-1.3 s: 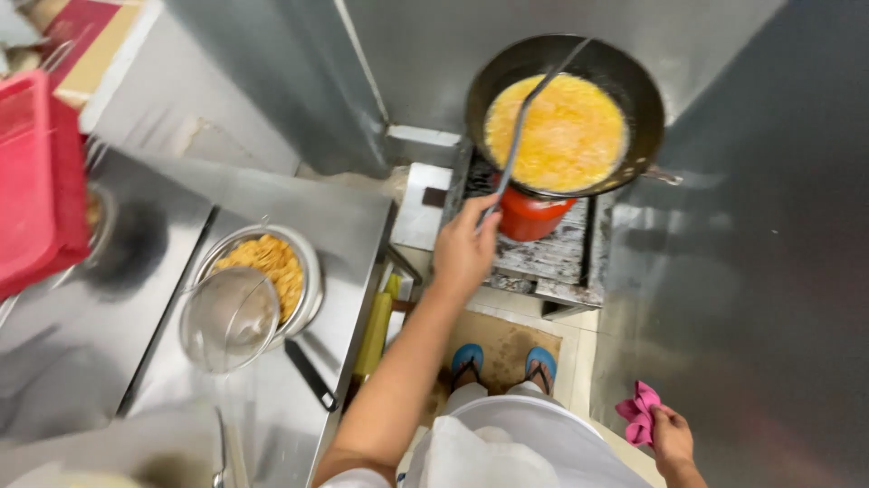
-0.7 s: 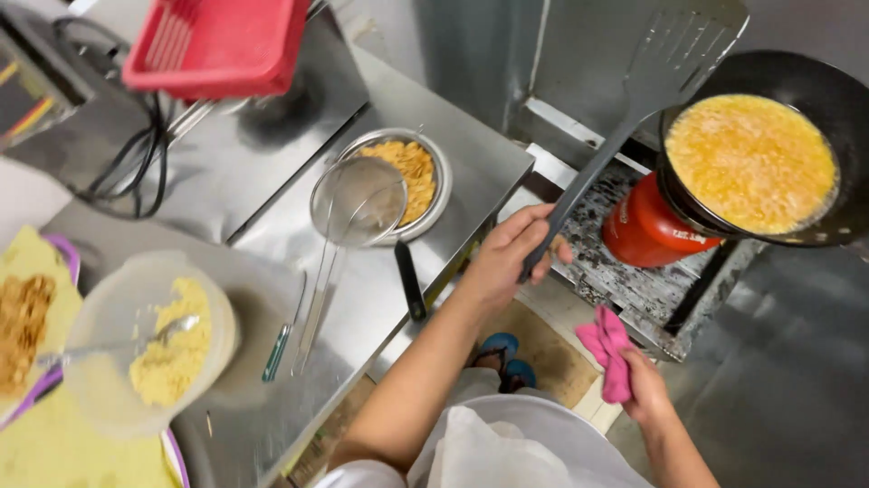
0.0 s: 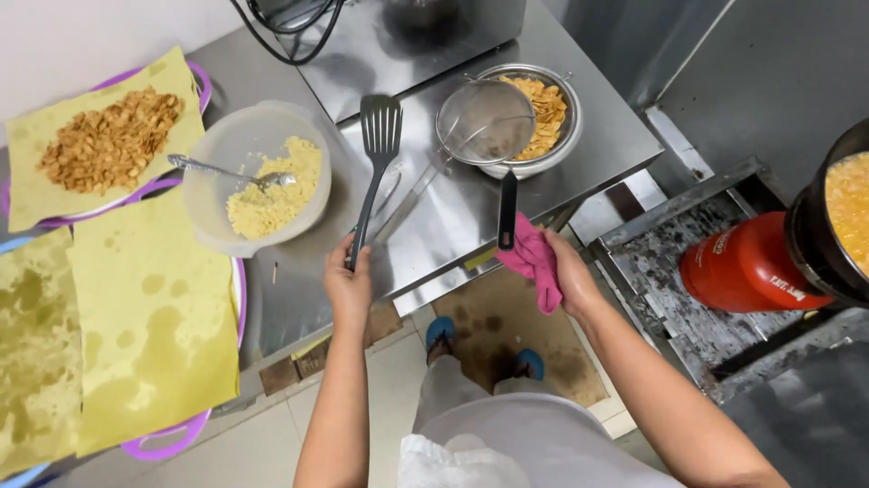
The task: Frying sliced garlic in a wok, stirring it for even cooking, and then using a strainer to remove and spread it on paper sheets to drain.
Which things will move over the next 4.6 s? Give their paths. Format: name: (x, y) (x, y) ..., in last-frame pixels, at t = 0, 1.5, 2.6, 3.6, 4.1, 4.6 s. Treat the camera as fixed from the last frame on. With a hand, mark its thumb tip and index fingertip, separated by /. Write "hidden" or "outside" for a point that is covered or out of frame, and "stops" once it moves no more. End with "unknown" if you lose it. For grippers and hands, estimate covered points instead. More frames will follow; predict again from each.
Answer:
pink cloth: (532, 260) (504, 227) (548, 217) (513, 236) (411, 280) (172, 355)
black-handled mesh strainer: (524, 117) (511, 96) (562, 71) (505, 83) (362, 111) (37, 276)
wire-handled mesh skimmer: (485, 123) (436, 93) (436, 61) (519, 149) stops
batch of fried garlic slices: (532, 117) (509, 92) (554, 72) (488, 88) (341, 124) (28, 282)
left hand: (364, 251)/(352, 238) (383, 226)/(383, 208) (400, 217)/(410, 204) (431, 225)/(423, 204) (376, 269)/(367, 255) (146, 447)/(135, 435)
right hand: (543, 230)/(531, 230) (507, 202)/(506, 198) (557, 189)/(553, 181) (523, 202)/(524, 214) (412, 247)/(412, 247) (144, 335)/(163, 337)

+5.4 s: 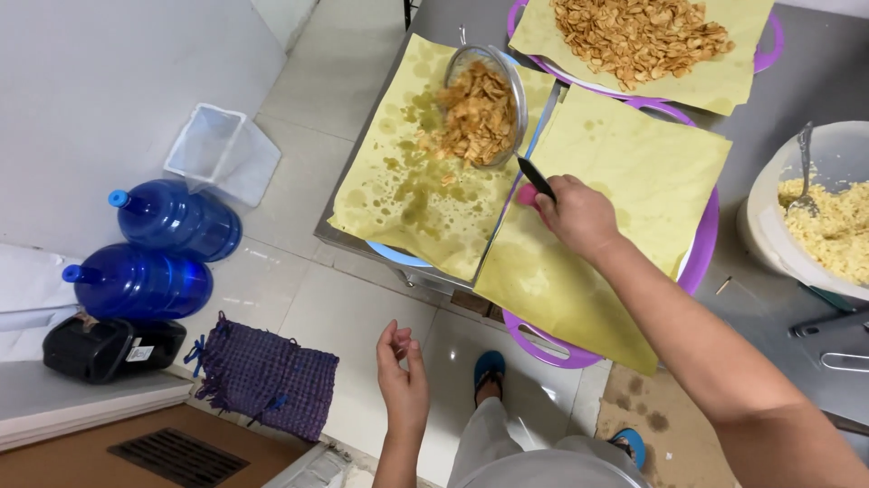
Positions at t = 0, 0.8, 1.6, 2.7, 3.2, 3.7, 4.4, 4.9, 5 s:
pink cloth: (527, 195) (541, 188) (544, 130) (702, 308) outside outside outside outside outside
black-handled mesh strainer: (485, 108) (484, 101) (463, 119) (688, 104) outside outside outside outside outside
wire-handled mesh skimmer: (847, 362) (847, 362) (847, 362) (847, 362) (847, 362) outside outside outside outside
small green-handled knife: (832, 300) (832, 300) (832, 300) (832, 300) (832, 300) (832, 300) (832, 300) (832, 300) (862, 320)
batch of fried garlic slices: (477, 117) (459, 138) stops
left hand: (410, 345)/(394, 324) (412, 333)/(395, 312) (412, 339)/(396, 316) (488, 298)/(474, 267) (779, 370)/(791, 343) outside outside outside (831, 324)/(862, 306)
right hand: (540, 197)/(547, 197) (552, 194)/(567, 187) (549, 162)/(527, 139) (733, 292)/(728, 264) outside outside outside outside outside

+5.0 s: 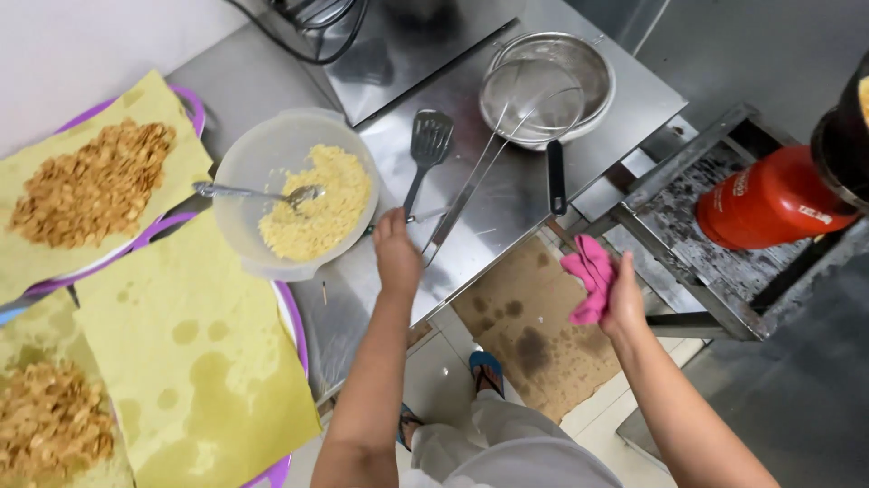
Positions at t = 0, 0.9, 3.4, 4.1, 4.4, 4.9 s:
pink cloth: (588, 277) (515, 359) (381, 432) (379, 425) (391, 414) (363, 418)
small green-handled knife: (414, 218) (305, 345) outside outside outside outside
left hand: (406, 238)/(403, 212) (299, 374)/(300, 360) outside outside outside outside
right hand: (624, 245)/(585, 244) (517, 326)/(492, 332) (388, 409)/(374, 398) (389, 398)/(367, 388) (398, 388)/(379, 375) (369, 399)/(358, 379)

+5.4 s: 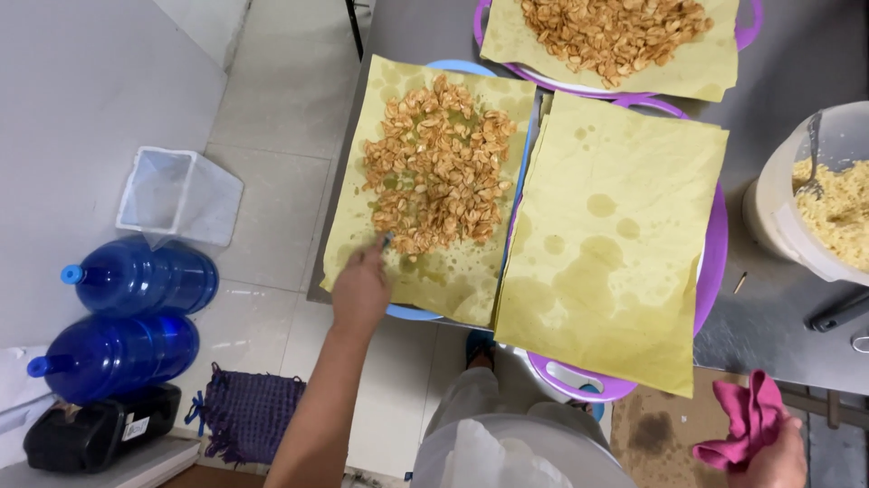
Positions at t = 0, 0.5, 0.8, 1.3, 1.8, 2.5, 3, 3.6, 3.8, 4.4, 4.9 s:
pink cloth: (740, 422) (737, 426) (739, 431) (745, 440) (745, 439) (760, 460) (745, 431) (741, 409) (741, 416) (745, 421) (745, 433)
small green-handled knife: (394, 228) (395, 204) (372, 176) (400, 203) (439, 157) (438, 132) (446, 204) (443, 246) (398, 252) (383, 229) (420, 168)
left hand: (379, 270)/(382, 231) (371, 241)/(377, 208) (358, 220)/(357, 184) (383, 240)/(382, 206) (417, 195)/(424, 161) (413, 170)/(423, 139) (415, 233)/(424, 203) (416, 277)/(423, 249) (382, 289)/(385, 255) (368, 261)/(368, 234) (408, 202)/(407, 174)
right hand: (797, 412)/(751, 377) (796, 428)/(752, 389) (796, 430)/(751, 389) (800, 437)/(760, 396) (803, 443)/(765, 414) (825, 465)/(779, 419) (805, 434)/(774, 416) (800, 412)/(769, 385) (800, 415)/(763, 381) (803, 419)/(769, 382) (803, 439)/(776, 418)

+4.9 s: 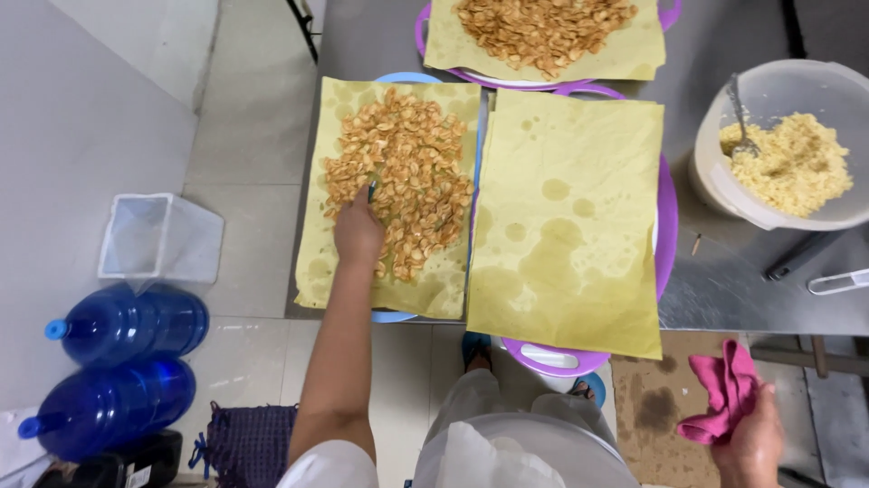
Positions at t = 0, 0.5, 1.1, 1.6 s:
pink cloth: (718, 392) (726, 413) (801, 463) outside
small green-handled knife: (375, 179) (354, 235) (437, 206) (759, 274)
left hand: (367, 212)/(364, 186) (345, 270)/(338, 241) (438, 264)/(432, 233) (728, 298)/(732, 276)
right hand: (770, 388)/(745, 372) (779, 414)/(748, 387) (862, 470)/(841, 456) outside

